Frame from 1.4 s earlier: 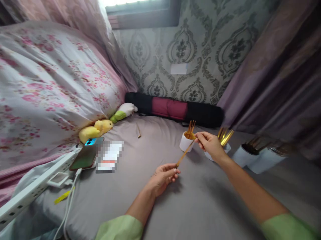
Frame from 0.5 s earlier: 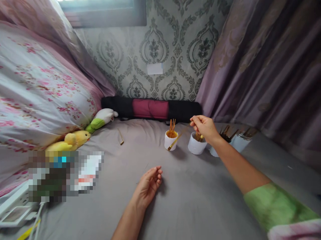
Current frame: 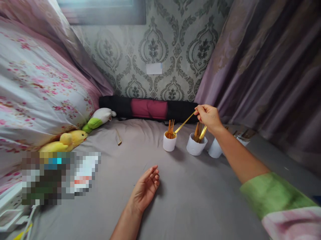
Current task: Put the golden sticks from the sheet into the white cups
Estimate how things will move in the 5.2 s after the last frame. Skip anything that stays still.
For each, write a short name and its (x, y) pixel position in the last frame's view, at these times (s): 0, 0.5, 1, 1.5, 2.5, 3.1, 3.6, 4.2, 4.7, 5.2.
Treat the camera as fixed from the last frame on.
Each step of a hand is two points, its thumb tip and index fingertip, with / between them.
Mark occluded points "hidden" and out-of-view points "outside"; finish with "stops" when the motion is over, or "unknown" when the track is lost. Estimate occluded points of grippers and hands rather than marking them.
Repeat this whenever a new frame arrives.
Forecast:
thin golden stick: (185, 123) (176, 123) (172, 128) (171, 129) (171, 130) (170, 130) (171, 129) hidden hidden hidden
right hand: (198, 105)/(195, 109) (182, 107)/(180, 111) (172, 113)/(170, 117) (169, 118)/(167, 122) (168, 120)/(167, 122) (169, 119)/(167, 120) (171, 117)/(169, 118) (180, 114)/(178, 117) (178, 126)/(174, 129) (160, 154)/(158, 160)

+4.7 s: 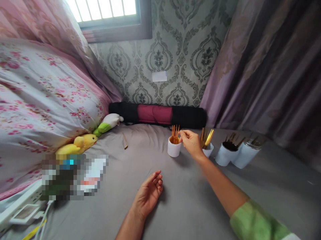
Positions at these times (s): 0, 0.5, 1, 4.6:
left hand: (157, 175)/(159, 172) (157, 173)/(161, 172) (150, 162)/(151, 161) (128, 145)/(126, 144)
right hand: (181, 131)/(178, 134) (164, 159)/(162, 165) (164, 162)/(162, 169) (164, 164)/(163, 170)

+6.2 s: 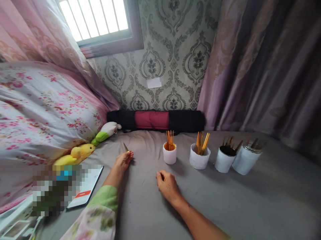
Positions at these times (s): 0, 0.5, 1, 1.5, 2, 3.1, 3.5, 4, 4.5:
thin golden stick: (127, 150) (132, 155) (138, 162) (145, 170) (153, 172) (157, 175) (159, 172) (163, 172) (163, 171)
left hand: (131, 153)/(131, 151) (137, 158)/(137, 156) (146, 171)/(147, 166) (152, 184)/(156, 180) (158, 193)/(163, 189) (161, 198)/(167, 196) (157, 192)/(162, 190) (156, 193)/(158, 186) (155, 195)/(158, 188)
right hand: (158, 173)/(157, 180) (158, 173)/(157, 180) (160, 170)/(157, 176) (161, 167)/(159, 173) (160, 165)/(157, 173) (155, 175)/(157, 177) (159, 174)/(159, 176) (162, 168)/(161, 169) (170, 148)/(170, 151)

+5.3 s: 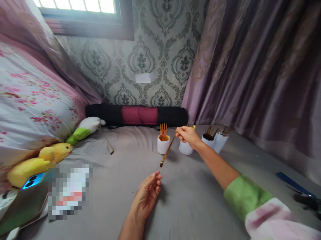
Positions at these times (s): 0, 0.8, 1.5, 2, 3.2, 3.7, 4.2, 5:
thin golden stick: (169, 149) (172, 123) (168, 131) (167, 132) hidden hidden hidden hidden
left hand: (157, 176)/(158, 172) (155, 176)/(157, 172) (155, 175)/(157, 172) (155, 175)/(157, 171) (155, 175)/(157, 171) (155, 176)/(157, 171) (155, 176)/(157, 171) (139, 160)/(139, 158)
right hand: (176, 128)/(177, 132) (177, 109)/(176, 112) (170, 119)/(169, 122) (168, 123)/(168, 125) (172, 128)/(169, 129) (175, 131)/(172, 133) (163, 149)/(160, 153) (161, 159)/(158, 163)

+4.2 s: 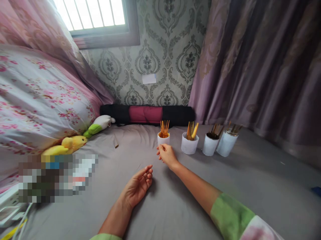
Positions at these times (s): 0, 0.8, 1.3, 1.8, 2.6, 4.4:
left hand: (148, 170)/(151, 166) (137, 154)/(136, 152) (124, 146)/(123, 146) (118, 147)/(117, 147) (118, 147)/(117, 147) (121, 145)/(120, 145)
right hand: (159, 145)/(157, 149) (158, 155)/(155, 159) stops

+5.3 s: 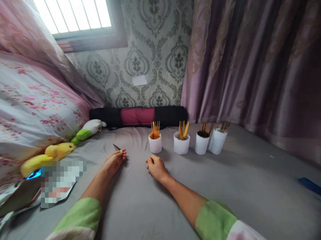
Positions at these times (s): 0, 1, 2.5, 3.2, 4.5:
thin golden stick: (119, 149) (132, 155) (147, 159) stops
left hand: (124, 153)/(125, 150) (139, 164)/(141, 162) (147, 178)/(153, 173) (149, 179)/(154, 175) (144, 178)/(149, 172)
right hand: (148, 158)/(146, 162) (147, 157)/(146, 162) (146, 149)/(145, 155) (144, 154)/(146, 156) (145, 152)/(145, 155)

